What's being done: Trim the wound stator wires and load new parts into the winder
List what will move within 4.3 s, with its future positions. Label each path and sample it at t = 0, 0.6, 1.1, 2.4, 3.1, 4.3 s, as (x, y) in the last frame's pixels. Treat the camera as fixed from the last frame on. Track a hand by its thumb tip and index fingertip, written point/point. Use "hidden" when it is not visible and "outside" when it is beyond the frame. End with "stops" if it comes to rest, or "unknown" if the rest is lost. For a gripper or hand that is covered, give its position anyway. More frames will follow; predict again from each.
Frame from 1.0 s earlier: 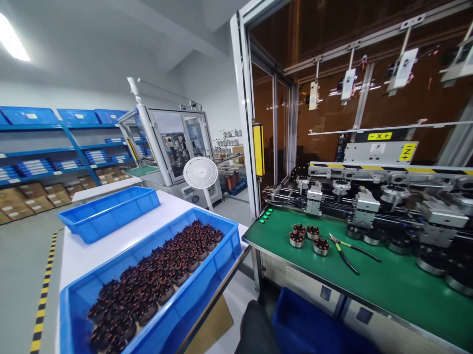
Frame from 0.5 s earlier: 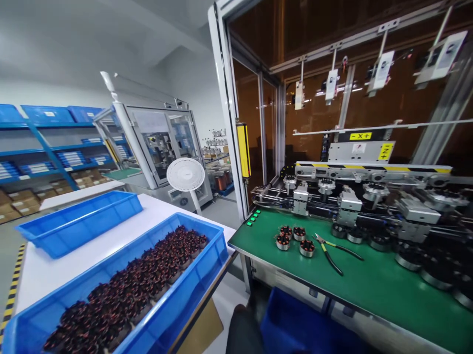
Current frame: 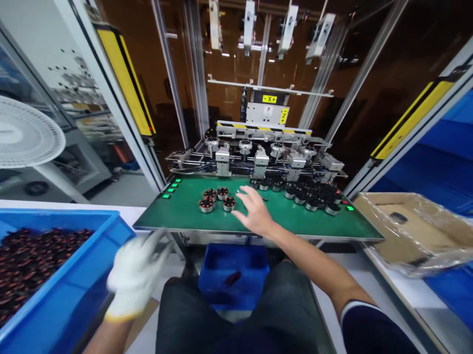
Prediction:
copper-wound stator: (206, 205) (206, 205) (209, 208) hidden hidden (198, 215)
copper-wound stator: (210, 195) (210, 195) (210, 195) (210, 195) (210, 195) (208, 213)
left hand: (171, 246)/(169, 238) (201, 211)/(202, 215) (208, 220)/(208, 212) (205, 200)/(202, 201) (211, 208)/(209, 211) (222, 202)/(213, 201)

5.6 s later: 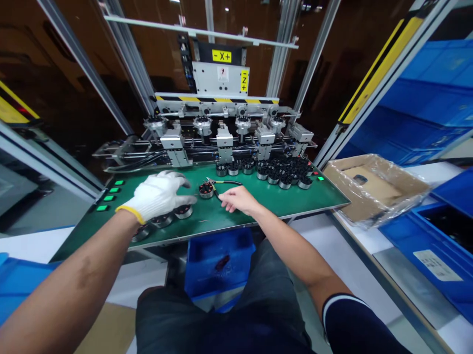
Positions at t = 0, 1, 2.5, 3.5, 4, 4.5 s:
copper-wound stator: (206, 190) (213, 197) (160, 307) (94, 321) (98, 320) hidden
wire cutters with green-black handles: (220, 188) (220, 188) (220, 188) (218, 189) (235, 200) (220, 306)
left hand: (194, 201)/(188, 194) (208, 205)/(209, 202) (176, 306)/(169, 277) (138, 308)/(106, 280) (135, 313)/(109, 286) unknown
right hand: (214, 203)/(216, 207) (227, 217)/(224, 217) (200, 292)/(207, 295) (216, 202)/(221, 184) (235, 203)/(228, 202) outside/(210, 310)

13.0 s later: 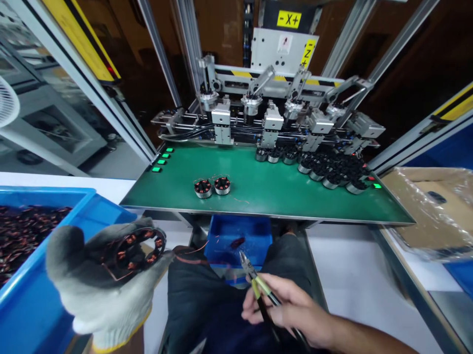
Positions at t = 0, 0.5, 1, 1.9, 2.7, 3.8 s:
copper-wound stator: hidden (149, 254) (154, 252) (200, 272) (202, 274) (185, 261)
wire cutters with green-black handles: (259, 284) (239, 288) (248, 278) (197, 245) (198, 249) (210, 284)
right hand: (271, 334)/(249, 301) outside/(223, 284) (256, 336)/(237, 282) (229, 281)/(190, 241) (228, 294)/(188, 246) outside/(204, 317)

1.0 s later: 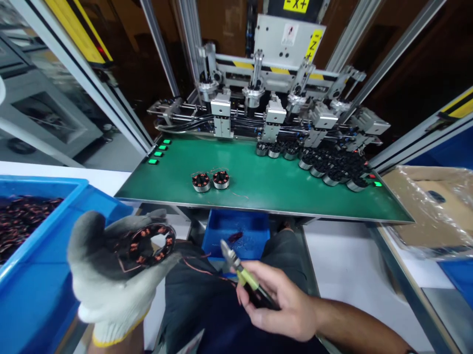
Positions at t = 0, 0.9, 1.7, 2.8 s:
copper-wound stator: (148, 247) (196, 267) (198, 268) (180, 256)
wire cutters with green-black handles: (245, 274) (191, 241) (193, 245) (205, 282)
left hand: (178, 257)/(94, 213) (185, 282)/(184, 229) (187, 282)/(192, 234) (190, 266)/(154, 222)
right hand: (252, 332)/(234, 279) (225, 277)/(186, 236) (224, 291)/(183, 241) outside/(198, 315)

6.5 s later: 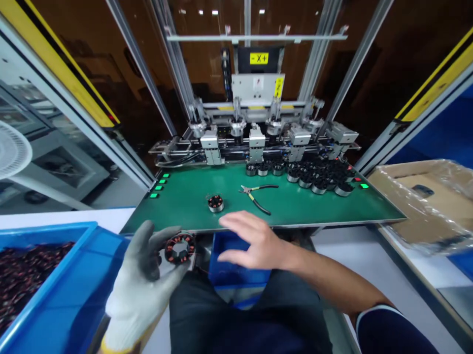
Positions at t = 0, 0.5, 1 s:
copper-wound stator: (180, 249) (186, 292) (176, 279)
left hand: (184, 256)/(150, 222) (183, 303)/(147, 268) (185, 288)/(147, 256)
right hand: (221, 255)/(220, 224) (220, 294)/(217, 294) (231, 270)/(225, 271)

